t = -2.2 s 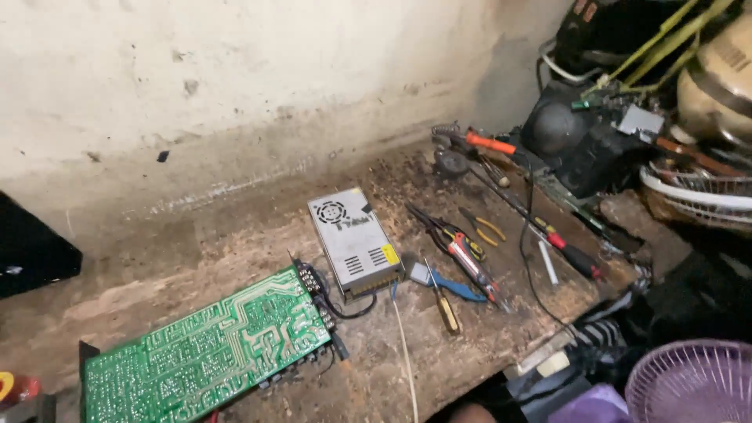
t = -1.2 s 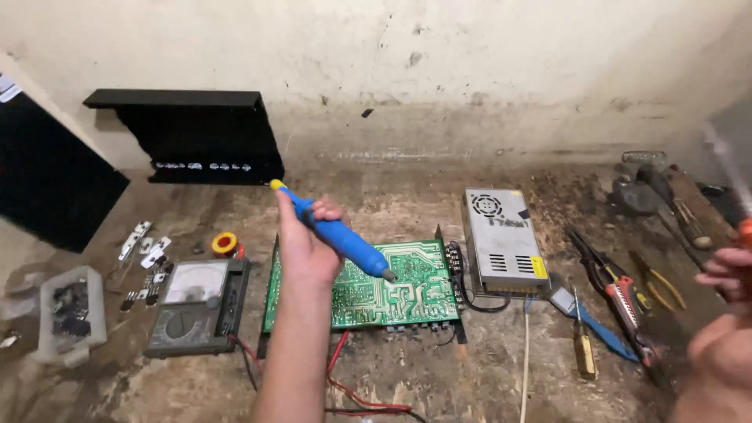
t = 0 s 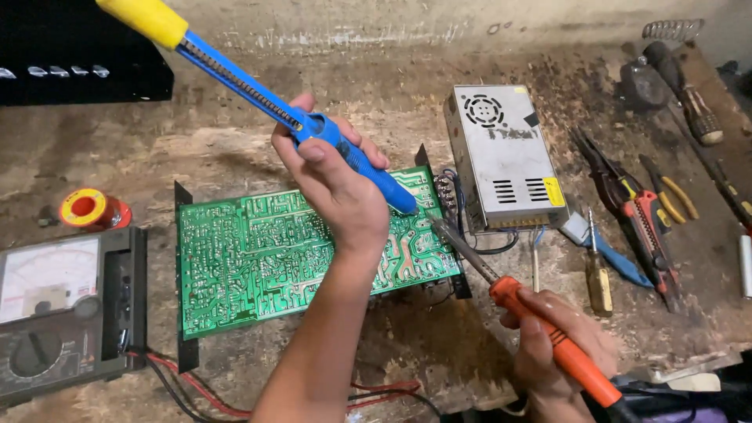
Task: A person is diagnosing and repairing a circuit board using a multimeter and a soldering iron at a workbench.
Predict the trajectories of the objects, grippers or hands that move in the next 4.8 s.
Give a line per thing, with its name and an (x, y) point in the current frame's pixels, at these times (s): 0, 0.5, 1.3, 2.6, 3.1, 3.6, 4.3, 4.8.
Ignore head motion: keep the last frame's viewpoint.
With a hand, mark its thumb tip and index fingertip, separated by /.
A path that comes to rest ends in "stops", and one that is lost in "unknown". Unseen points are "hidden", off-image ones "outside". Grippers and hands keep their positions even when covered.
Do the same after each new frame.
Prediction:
orange soldering iron: (517, 302) (507, 301) (509, 302) (673, 266) outside outside (719, 58) (719, 58)
blue desoldering pump: (320, 133) (320, 134) (310, 139) (504, 164) (585, 172) stops
red multimeter probe: (308, 333) (308, 333) (308, 333) (308, 333) (308, 333) (308, 333) (339, 376) (385, 387)
left hand: (305, 146)/(313, 106) (303, 143)/(314, 104) (307, 139)/(322, 119) (478, 273)/(424, 193) unknown
right hand: (532, 313)/(524, 295) (522, 314)/(515, 296) (523, 313)/(517, 295) (612, 290)/(648, 262) outside (709, 85)/(679, 81) outside outside

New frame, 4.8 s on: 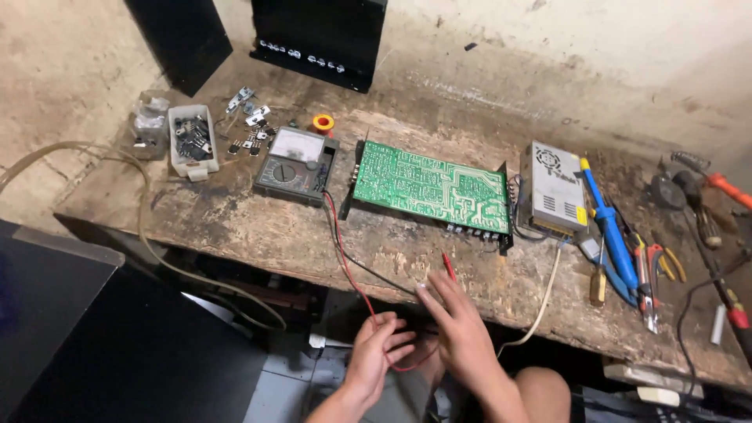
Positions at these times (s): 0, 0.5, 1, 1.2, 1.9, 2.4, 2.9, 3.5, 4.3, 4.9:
red multimeter probe: (449, 266) (498, 318) (507, 365) (511, 386) (602, 223) (535, 187) (533, 204) stops
black multimeter probe: hidden hidden hidden hidden hidden (402, 167) (485, 146) (478, 172) stops
left hand: (392, 322)/(394, 318) (450, 327)/(459, 329) (468, 300)/(496, 315) (471, 306)/(490, 283) (452, 402)/(430, 396) (428, 161)/(426, 146) (499, 148)/(497, 151) (488, 175)/(491, 176) stops
right hand: (445, 326)/(420, 295) (481, 359)/(483, 333) (456, 392)/(460, 395) (493, 375)/(483, 378) (606, 201)/(581, 199) (525, 169)/(527, 162) (522, 182)/(516, 180) (519, 181)/(512, 185) stops

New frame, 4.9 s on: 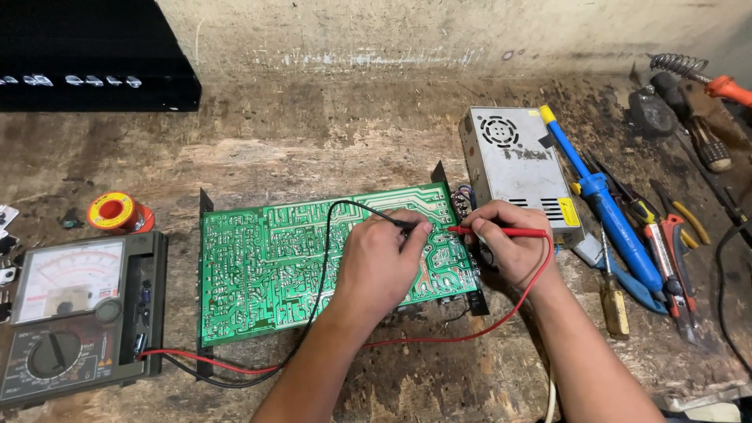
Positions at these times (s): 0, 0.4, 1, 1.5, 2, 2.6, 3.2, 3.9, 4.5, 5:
left hand: (422, 231)/(427, 230) (424, 232)/(427, 231) (428, 230)/(428, 229) (426, 234)/(426, 236) (428, 235)/(420, 254) (427, 234)/(430, 231) (425, 233)/(427, 230) (428, 232)/(430, 231) (429, 234)/(423, 247) (428, 234)/(425, 242)

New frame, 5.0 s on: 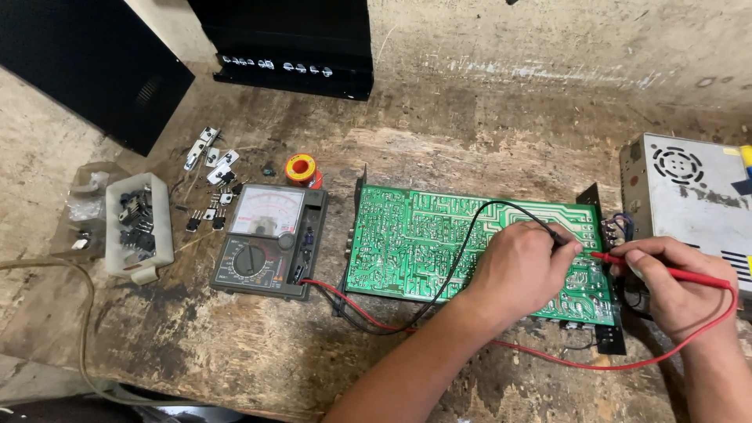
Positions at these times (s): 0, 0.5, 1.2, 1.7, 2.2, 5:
red multimeter probe: (663, 270) (661, 269) (650, 278) (644, 285) (641, 285) hidden
yellow and red solder spool: (301, 169) (301, 169) (301, 169) (301, 169) (301, 169) (288, 144)
left hand: (577, 245)/(566, 254) (577, 246)/(565, 254) (578, 239)/(574, 238) (576, 238)/(571, 238) (575, 240)/(570, 242) (309, 155)/(294, 133)
right hand: (632, 252)/(618, 253) (632, 252)/(617, 253) (620, 257)/(607, 262) (613, 260)/(601, 262) (611, 260)/(601, 264) outside

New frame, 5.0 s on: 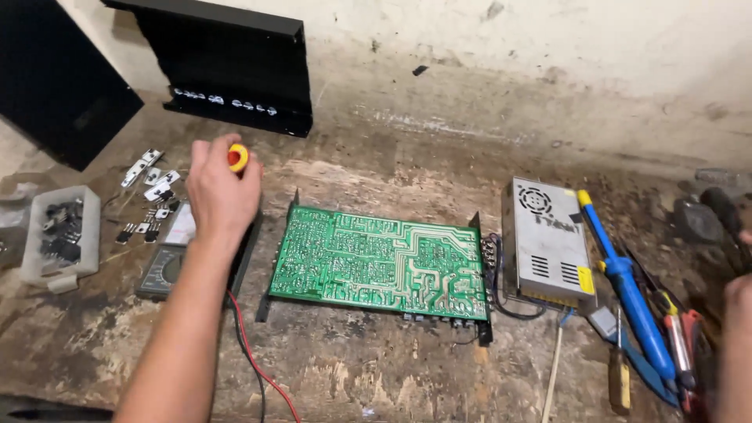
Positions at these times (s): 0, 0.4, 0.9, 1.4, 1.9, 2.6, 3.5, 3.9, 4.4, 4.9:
orange soldering iron: hidden (555, 236) (512, 254) (554, 296) (540, 328) (541, 329) (542, 329) (546, 329) (540, 324) (616, 286)
yellow and red solder spool: (236, 157) (447, 235) (461, 253) (441, 237) (450, 242) (454, 243) (458, 243) (431, 223) (415, 213) (416, 214)
left hand: (253, 169)/(242, 151) (466, 259)/(459, 217) (474, 275)/(468, 231) (441, 247)/(440, 215) (443, 253)/(447, 219) (448, 252)/(452, 219) (451, 254)/(455, 221) (434, 233)/(430, 202) (422, 224)/(412, 195) (422, 226)/(413, 195)
right hand: (747, 240)/(736, 230) (546, 261)/(554, 246) (496, 269)/(502, 261) (570, 310)/(569, 294) (560, 341)/(557, 328) (563, 342)/(557, 328) (562, 342)/(558, 329) (567, 347)/(563, 329) (559, 346)/(559, 329) (598, 303)/(611, 288)

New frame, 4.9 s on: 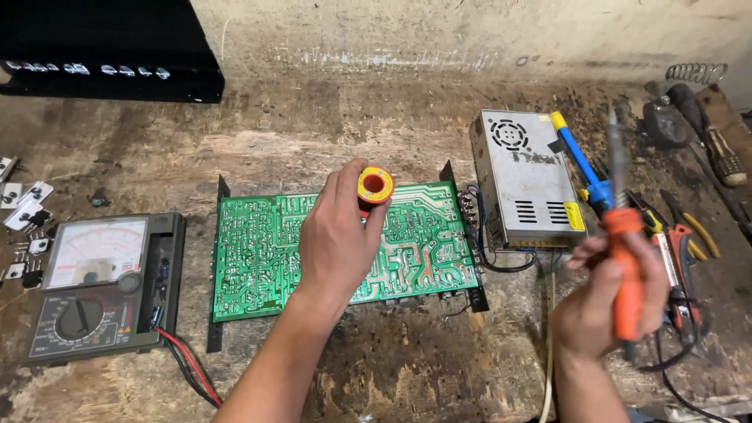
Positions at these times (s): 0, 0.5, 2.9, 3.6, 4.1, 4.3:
orange soldering iron: (624, 235) (537, 300) (567, 253) (573, 269) (542, 302) (540, 302)
yellow and red solder spool: (374, 187) (403, 202) hidden (402, 180) (414, 193) (417, 195)
left hand: (384, 202)/(365, 165) (405, 219)/(398, 178) unknown
right hand: (613, 265)/(623, 242) (567, 318)/(558, 300) (566, 293)/(580, 247) (586, 302)/(596, 274) (575, 321)/(567, 300) (574, 322)/(565, 302)

